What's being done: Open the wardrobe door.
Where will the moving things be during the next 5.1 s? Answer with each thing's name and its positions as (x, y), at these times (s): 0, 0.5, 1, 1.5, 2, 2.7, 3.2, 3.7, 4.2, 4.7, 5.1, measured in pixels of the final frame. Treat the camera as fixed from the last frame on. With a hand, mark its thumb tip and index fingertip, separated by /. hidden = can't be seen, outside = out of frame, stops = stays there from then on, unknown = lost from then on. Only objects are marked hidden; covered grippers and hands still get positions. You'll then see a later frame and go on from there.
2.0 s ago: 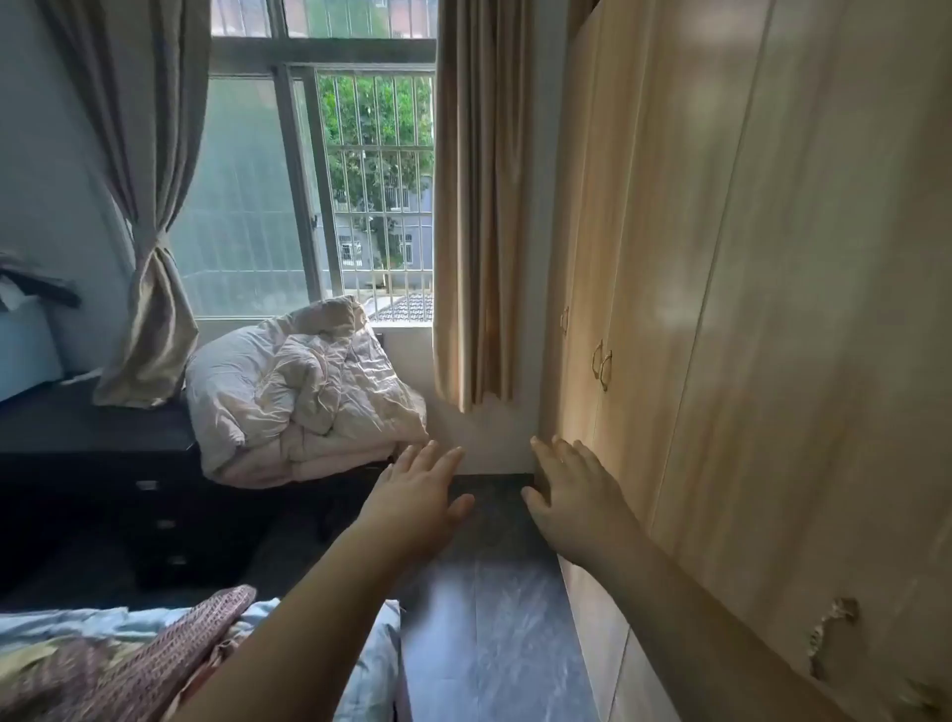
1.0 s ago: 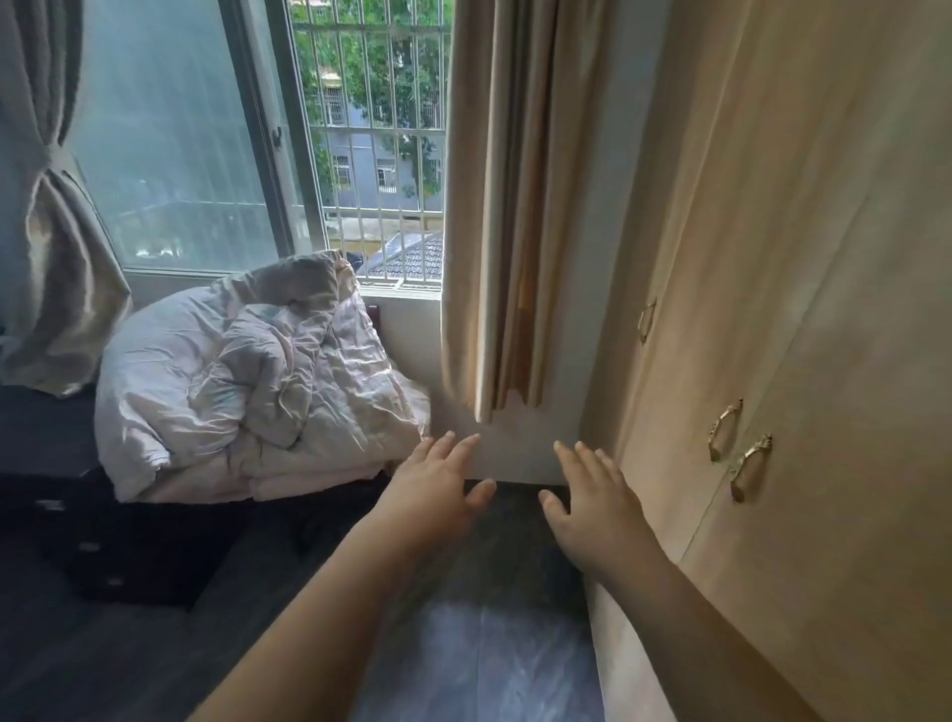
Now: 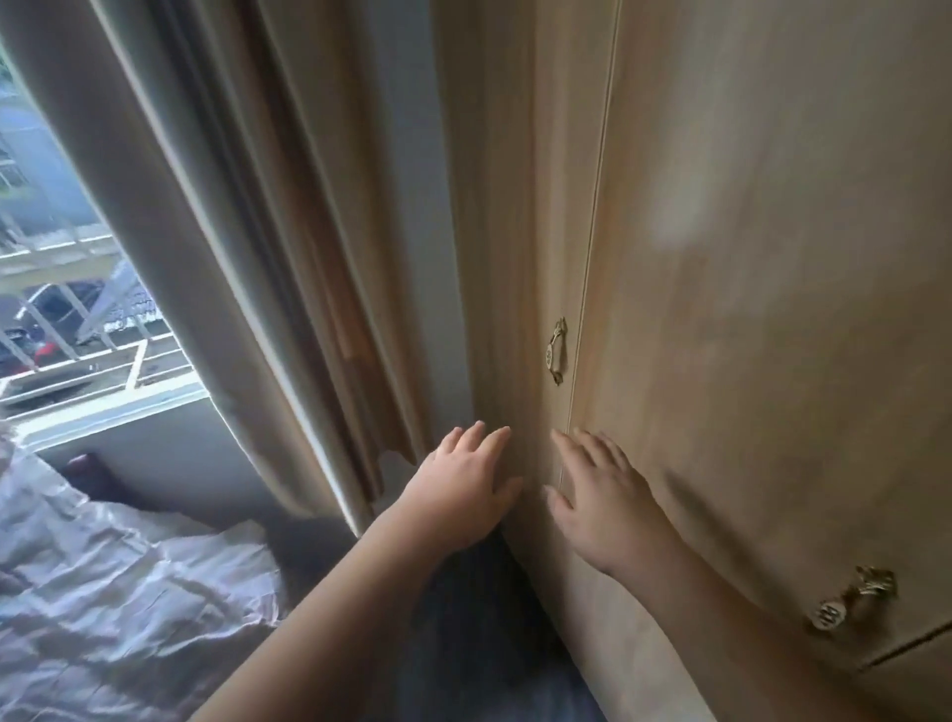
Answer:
wooden wardrobe door (right-hinged): (919, 682) (919, 682) (919, 682) outside outside hidden hidden hidden hidden hidden hidden
wooden wardrobe door (left-hinged): (759, 327) (759, 327) (759, 327) (759, 327) (759, 327) (759, 327) (759, 327) (750, 345) (735, 371) (439, 455) (249, 379)
left hand: (525, 479)/(501, 424) (563, 456)/(575, 405) (629, 638)/(685, 572) (740, 682)/(772, 615) outside unknown
right hand: (545, 479)/(558, 423) (568, 478)/(609, 432) outside/(767, 716) outside outside unknown

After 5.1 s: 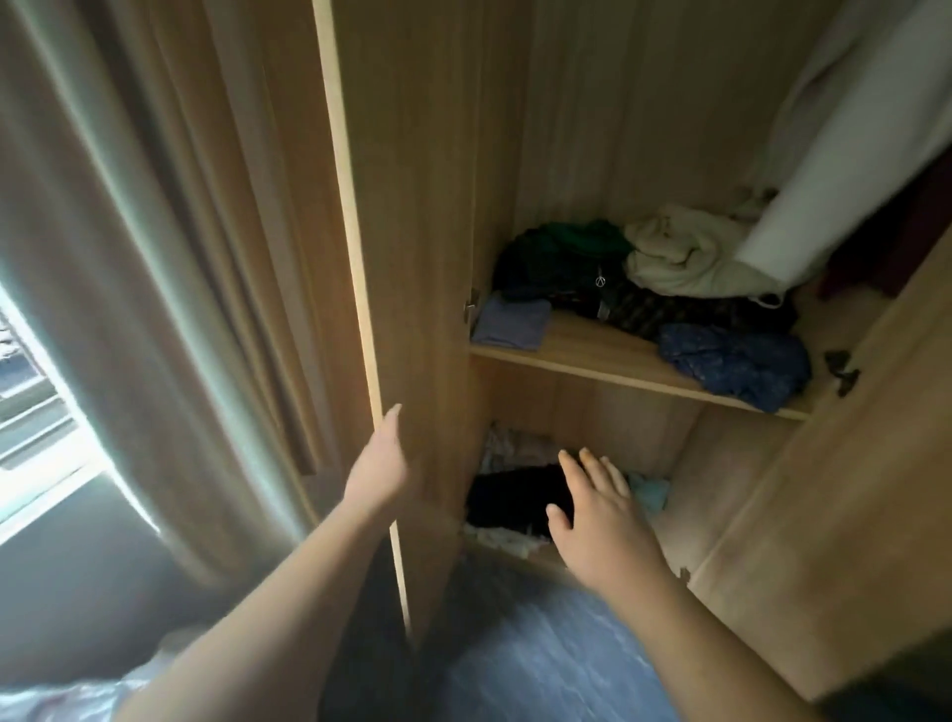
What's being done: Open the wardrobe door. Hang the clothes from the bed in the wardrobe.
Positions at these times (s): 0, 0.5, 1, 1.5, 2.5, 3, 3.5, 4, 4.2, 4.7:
wooden wardrobe door (left-hinged): (416, 283) (406, 40) stops
left hand: (416, 454)/(406, 413) (599, 672)/(603, 600) outside unknown
right hand: (551, 499)/(565, 446) (671, 721)/(715, 659) outside unknown

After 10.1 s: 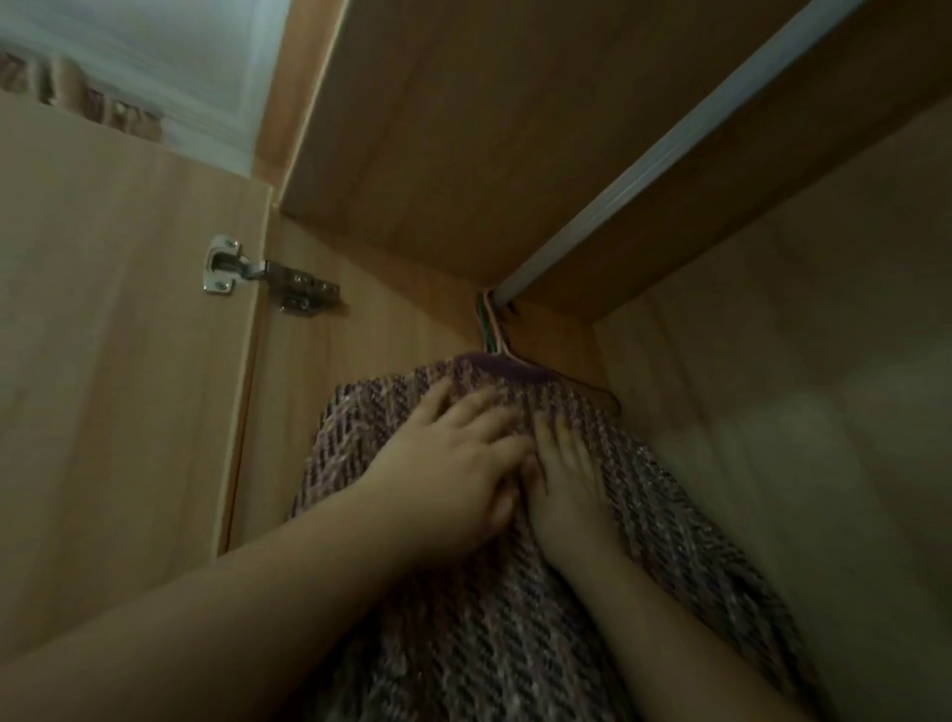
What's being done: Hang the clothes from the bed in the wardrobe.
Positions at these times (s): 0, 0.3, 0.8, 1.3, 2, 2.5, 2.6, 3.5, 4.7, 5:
purple tweed jacket on a hanger: (498, 595) outside stops
left hand: (521, 487)/(538, 436) (352, 714)/(379, 636) unknown
right hand: (526, 455)/(535, 413) (485, 683)/(508, 581) unknown

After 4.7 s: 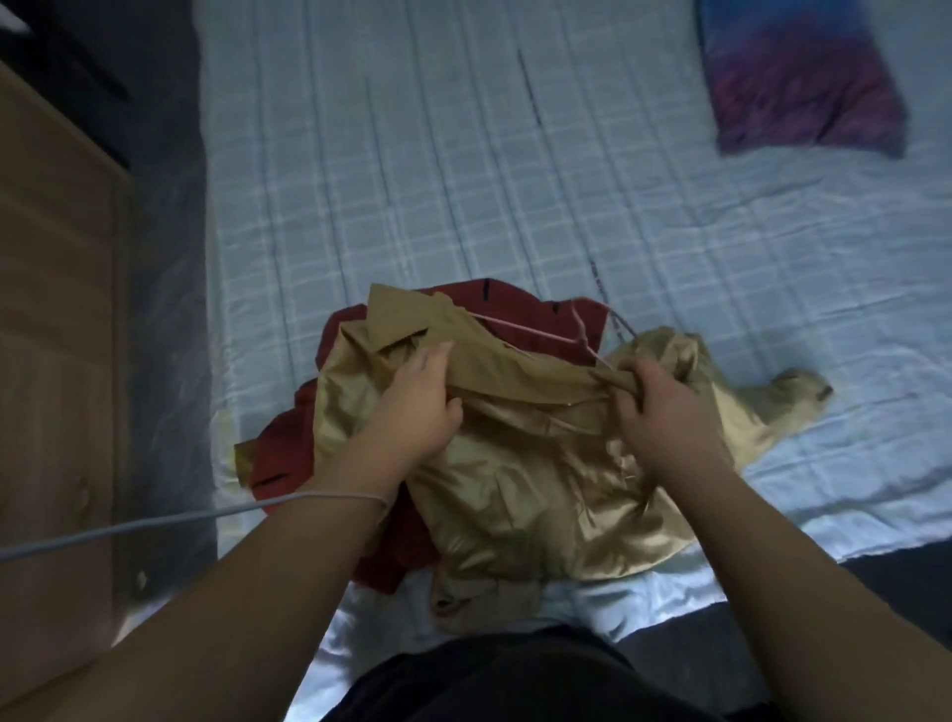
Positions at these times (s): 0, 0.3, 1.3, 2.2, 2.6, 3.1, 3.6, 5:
khaki satin jacket on a hanger: (528, 454) (548, 501) (593, 591) outside outside hidden hidden hidden
left hand: (462, 394)/(447, 335) (523, 449)/(517, 367) (441, 437)/(466, 385) unknown
right hand: (615, 388)/(619, 384) (712, 443)/(731, 462) outside unknown

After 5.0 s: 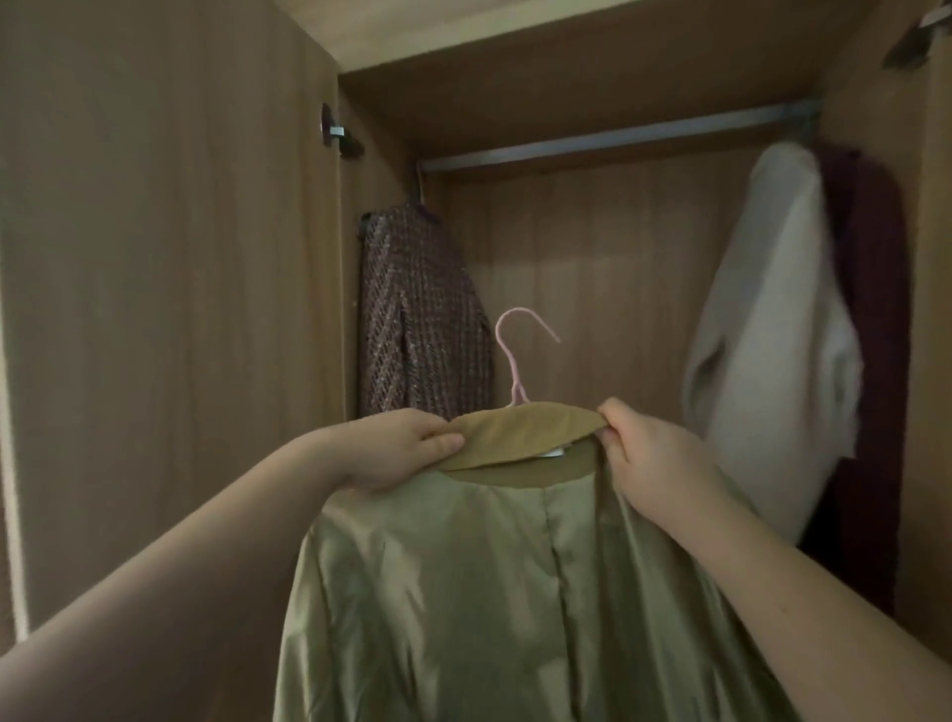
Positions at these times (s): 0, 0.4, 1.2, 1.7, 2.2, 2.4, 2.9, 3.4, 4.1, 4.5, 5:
khaki satin jacket on a hanger: (521, 588) (470, 484) (431, 309) (423, 263) (418, 270) (423, 278) (431, 309) (431, 309) hidden hidden hidden
left hand: (464, 435)/(459, 453) (436, 363)/(411, 374) (425, 235)/(405, 241) (407, 178)/(409, 181) (410, 181)/(412, 190) (416, 193)/(415, 201) (422, 294)/(419, 277) (238, 504)/(221, 451) unknown
right hand: (597, 432)/(604, 430) (538, 365)/(556, 381) (434, 284)/(453, 257) (428, 223)/(433, 196) (426, 214)/(433, 195) (431, 232)/(437, 209) (433, 286)/(432, 267) (295, 475)/(290, 429) unknown

